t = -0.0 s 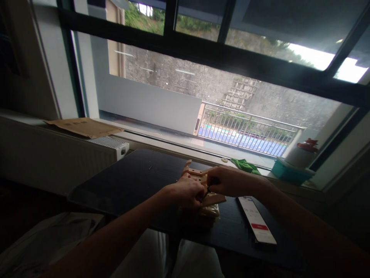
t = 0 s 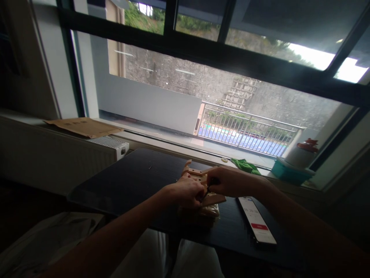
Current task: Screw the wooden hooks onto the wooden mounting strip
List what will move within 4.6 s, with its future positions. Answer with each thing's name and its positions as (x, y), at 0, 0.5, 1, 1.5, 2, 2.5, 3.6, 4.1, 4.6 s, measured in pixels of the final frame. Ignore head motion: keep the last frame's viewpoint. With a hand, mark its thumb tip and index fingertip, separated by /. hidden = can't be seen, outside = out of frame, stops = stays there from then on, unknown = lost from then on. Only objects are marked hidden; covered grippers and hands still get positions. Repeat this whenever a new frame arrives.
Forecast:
right hand: (212, 189)/(212, 192) (212, 188)/(211, 190) (210, 188)/(211, 189) (208, 186)/(218, 190) (210, 185)/(218, 190) (209, 185)/(218, 191) (208, 189)/(212, 192) (202, 187)/(202, 184) (206, 188)/(208, 184)

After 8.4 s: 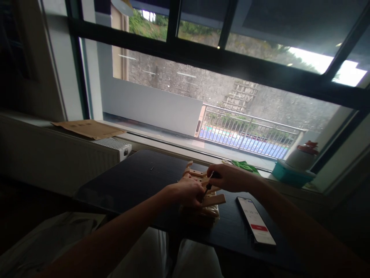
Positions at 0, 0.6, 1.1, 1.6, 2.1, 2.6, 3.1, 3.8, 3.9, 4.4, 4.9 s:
left hand: (204, 206)/(201, 204) (203, 206)/(200, 204) (203, 207)/(200, 203) (202, 206)/(199, 204) (202, 206)/(200, 205) (187, 188)/(188, 177) (184, 199)/(184, 195) (187, 203)/(187, 199) stops
right hand: (211, 181)/(209, 181) (208, 182)/(209, 182) (209, 179)/(209, 182) (211, 183)/(210, 184) (211, 183)/(210, 184) (210, 187)/(209, 188) (210, 187)/(210, 188) (211, 189)/(208, 188) (210, 187)/(208, 188) (211, 186)/(212, 188) (210, 187)/(212, 189)

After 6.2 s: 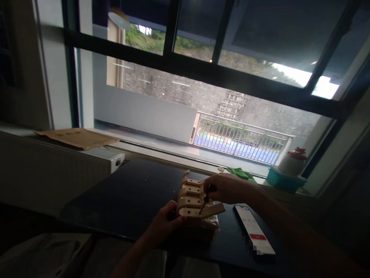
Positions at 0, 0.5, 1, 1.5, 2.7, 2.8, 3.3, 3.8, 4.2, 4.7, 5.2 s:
left hand: (186, 216)/(185, 213) (185, 216)/(184, 213) (184, 216)/(180, 209) (180, 214)/(177, 209) (189, 238)/(200, 214) (190, 238)/(200, 214) (180, 209)/(185, 195) (180, 205)/(184, 197) (182, 206)/(187, 196) (194, 231)/(203, 219) (199, 238)/(206, 217)
right hand: (209, 196)/(206, 196) (210, 195)/(209, 194) (206, 193)/(210, 194) (208, 190)/(209, 191) (204, 190)/(205, 191) (205, 189)/(207, 190) (206, 191)/(206, 194) (206, 191)/(209, 193) (206, 194)/(208, 194) (204, 192)/(206, 193) (203, 191)/(205, 192)

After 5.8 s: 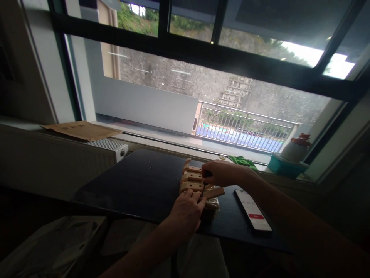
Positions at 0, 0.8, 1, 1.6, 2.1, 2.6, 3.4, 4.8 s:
right hand: (207, 181)/(205, 180) (210, 179)/(210, 179) (210, 177)/(210, 176) (209, 178)/(209, 178) (208, 179)/(208, 181) (207, 178)/(206, 177) (208, 176)/(208, 179) (209, 174)/(210, 177)

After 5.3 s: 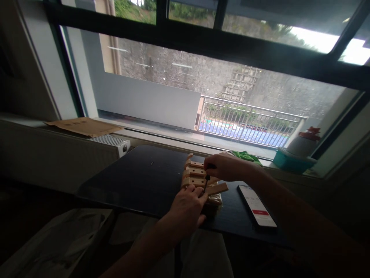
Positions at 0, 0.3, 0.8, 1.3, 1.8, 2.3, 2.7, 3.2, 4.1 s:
right hand: (208, 172)/(207, 174) (205, 170)/(210, 171) (209, 172)/(211, 175) (212, 173)/(211, 174) (213, 177)/(211, 176) (209, 174)/(214, 176) (210, 176)/(210, 177) (211, 174)/(209, 175) (206, 168)/(209, 172)

